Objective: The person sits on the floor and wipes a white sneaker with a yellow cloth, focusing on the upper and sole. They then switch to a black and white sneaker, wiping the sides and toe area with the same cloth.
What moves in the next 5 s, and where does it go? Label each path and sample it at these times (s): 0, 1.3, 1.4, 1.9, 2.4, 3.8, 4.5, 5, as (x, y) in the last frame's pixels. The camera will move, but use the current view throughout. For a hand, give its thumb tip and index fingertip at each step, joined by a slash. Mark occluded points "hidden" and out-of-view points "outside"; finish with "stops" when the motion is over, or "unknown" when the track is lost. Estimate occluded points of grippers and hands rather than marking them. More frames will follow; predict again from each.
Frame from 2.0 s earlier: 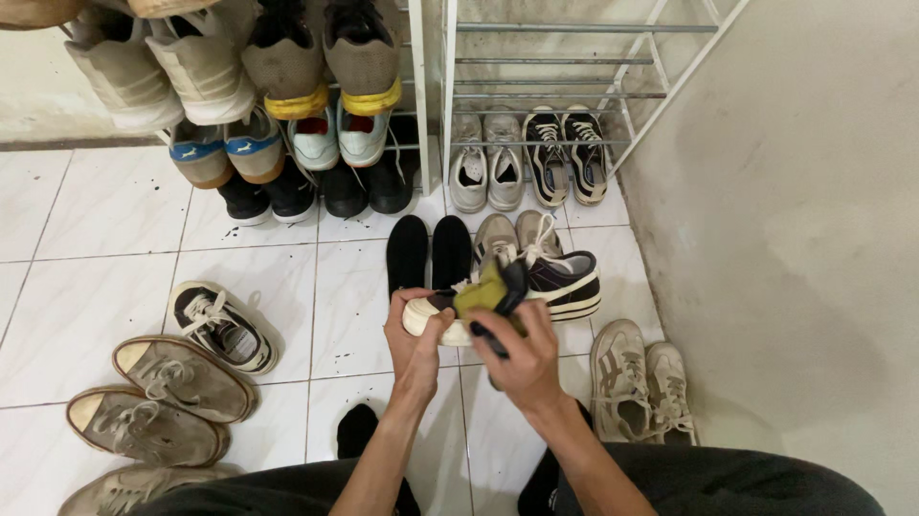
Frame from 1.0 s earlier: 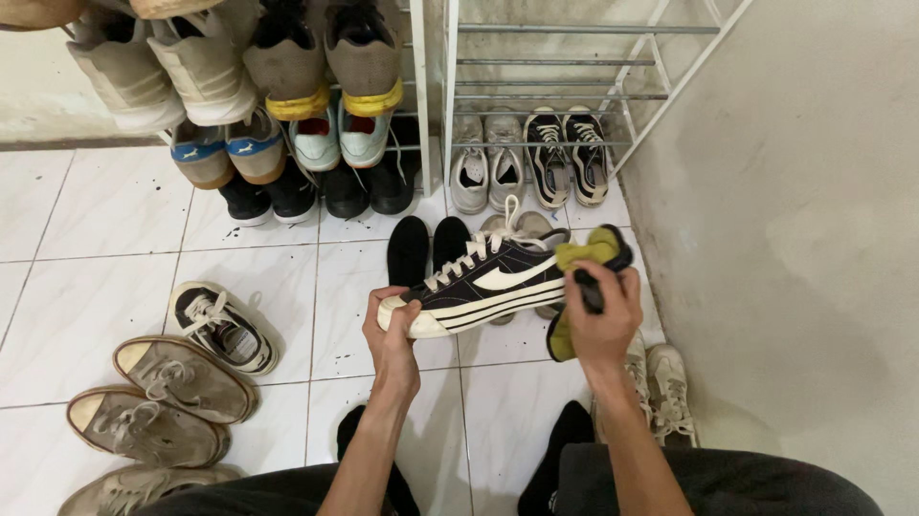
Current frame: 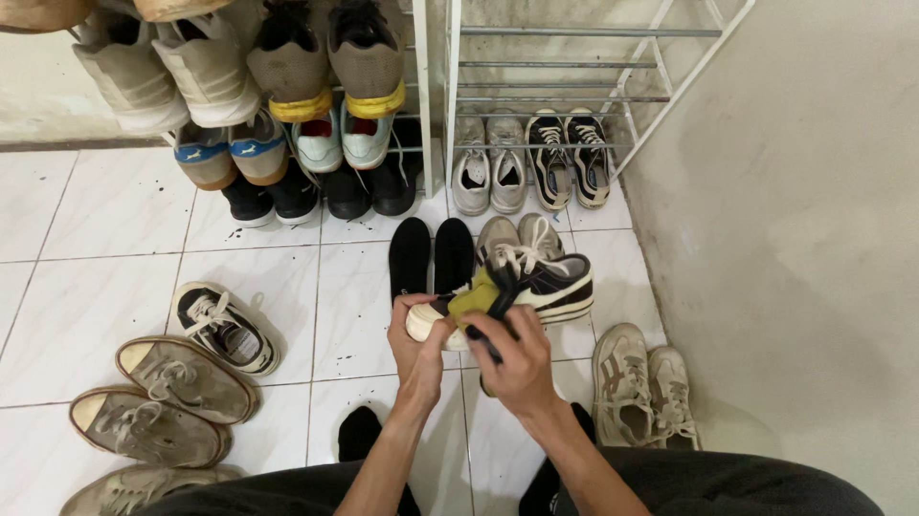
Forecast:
black and white sneaker: (514, 291) (488, 302) (485, 305) (484, 294) (484, 280) (485, 284) (489, 281) (483, 288)
yellow cloth with black trim: (485, 301) (542, 287) (538, 290) (563, 281) (588, 275) (551, 280) (603, 273) (578, 277)
left hand: (449, 317)/(435, 303) (459, 326)/(432, 302) (459, 326)/(432, 302) (433, 309)/(418, 294) (405, 302)/(405, 295) (423, 303)/(417, 297) (409, 302)/(406, 292) (409, 305)/(406, 295)
right hand: (479, 336)/(478, 314) (533, 291)/(537, 269) (528, 301)/(531, 280) (546, 290)/(551, 272) (570, 281)/(579, 264) (536, 294)/(539, 280) (589, 276)/(599, 264) (565, 277)/(575, 266)

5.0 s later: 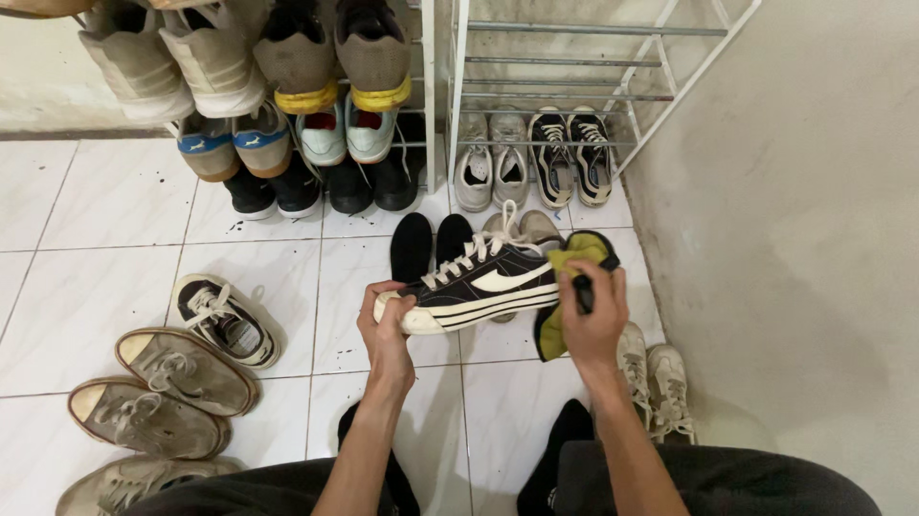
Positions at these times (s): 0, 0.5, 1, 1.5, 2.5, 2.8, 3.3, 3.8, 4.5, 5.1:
black and white sneaker: (481, 285) (489, 289) (498, 286) (471, 310) (487, 291) (477, 297) (473, 297) (472, 300) (496, 289) (482, 298)
yellow cloth with black trim: (576, 275) (549, 350) (557, 271) (503, 304) (475, 323) (510, 294) (493, 310) (498, 305) (474, 343) (499, 317)
left hand: (407, 301)/(404, 291) (397, 286)/(389, 282) (500, 317)/(488, 289) (470, 299)/(472, 300) (435, 289)/(446, 314) (434, 289)/(450, 314) (433, 289)/(449, 315) (421, 289)/(446, 319) (439, 295)/(442, 329) (429, 298)/(435, 332)
right hand: (563, 276)/(573, 264) (567, 291)/(571, 262) (509, 317)/(560, 274) (493, 340)/(494, 322) (455, 357)/(473, 329) (493, 321)/(501, 293) (478, 336)/(488, 311) (487, 321)/(504, 299) (467, 352)/(484, 334) (487, 327)/(505, 310)

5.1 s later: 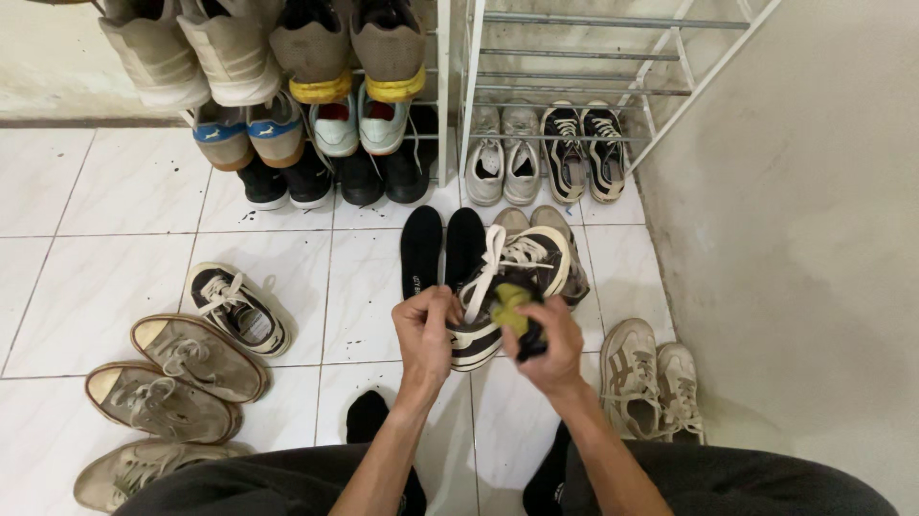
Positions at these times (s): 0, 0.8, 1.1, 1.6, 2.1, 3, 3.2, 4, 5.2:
black and white sneaker: (498, 291) (499, 290) (501, 295) (512, 292) (513, 292) (504, 291) (505, 291) (495, 290) (420, 298)
yellow cloth with black trim: (514, 311) (516, 303) (528, 302) (506, 308) (499, 319) (503, 312) (475, 345) (577, 282) (478, 308)
left hand: (445, 290)/(451, 324) (445, 297)/(445, 321) (445, 300)/(433, 324) (444, 301)/(434, 325) (446, 299)/(441, 321) (446, 298)/(439, 320) (446, 300)/(432, 323) (435, 300)/(423, 323) (361, 266)/(402, 254)
right hand: (502, 320)/(521, 303) (500, 316)/(516, 302) (517, 310)/(534, 293) (497, 327)/(504, 316) (494, 341)/(503, 328) (485, 329)/(497, 316) (467, 369)/(466, 365) (574, 279)/(589, 265) (480, 350)/(467, 310)

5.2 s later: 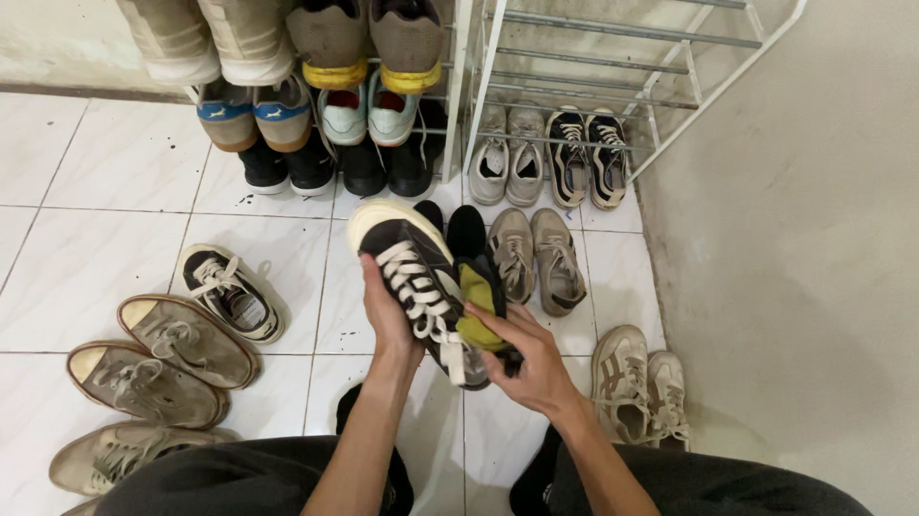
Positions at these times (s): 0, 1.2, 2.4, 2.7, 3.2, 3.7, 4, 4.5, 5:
black and white sneaker: (424, 294) (491, 348) (459, 347) (460, 347) (471, 325) (481, 349) (481, 352) (481, 352) (457, 355)
yellow cloth with black trim: (482, 307) (549, 284) (538, 298) (532, 297) (510, 308) (531, 298) (523, 296) (523, 295) (530, 292)
left hand: (366, 258)/(407, 249) (475, 282)/(478, 294) (526, 334)/(494, 314) (521, 325)/(490, 306) (435, 263)/(456, 282) (479, 277)/(481, 293) (483, 279)/(481, 299) (489, 287)/(482, 291) (515, 319)/(489, 301)
right hand: (482, 349)/(471, 309) (536, 295)/(556, 268) (540, 291)/(546, 265) (534, 300)/(541, 271) (506, 327)/(512, 298) (532, 322)/(533, 290) (523, 321)/(528, 288) (511, 322)/(513, 300) (525, 312)/(525, 282)

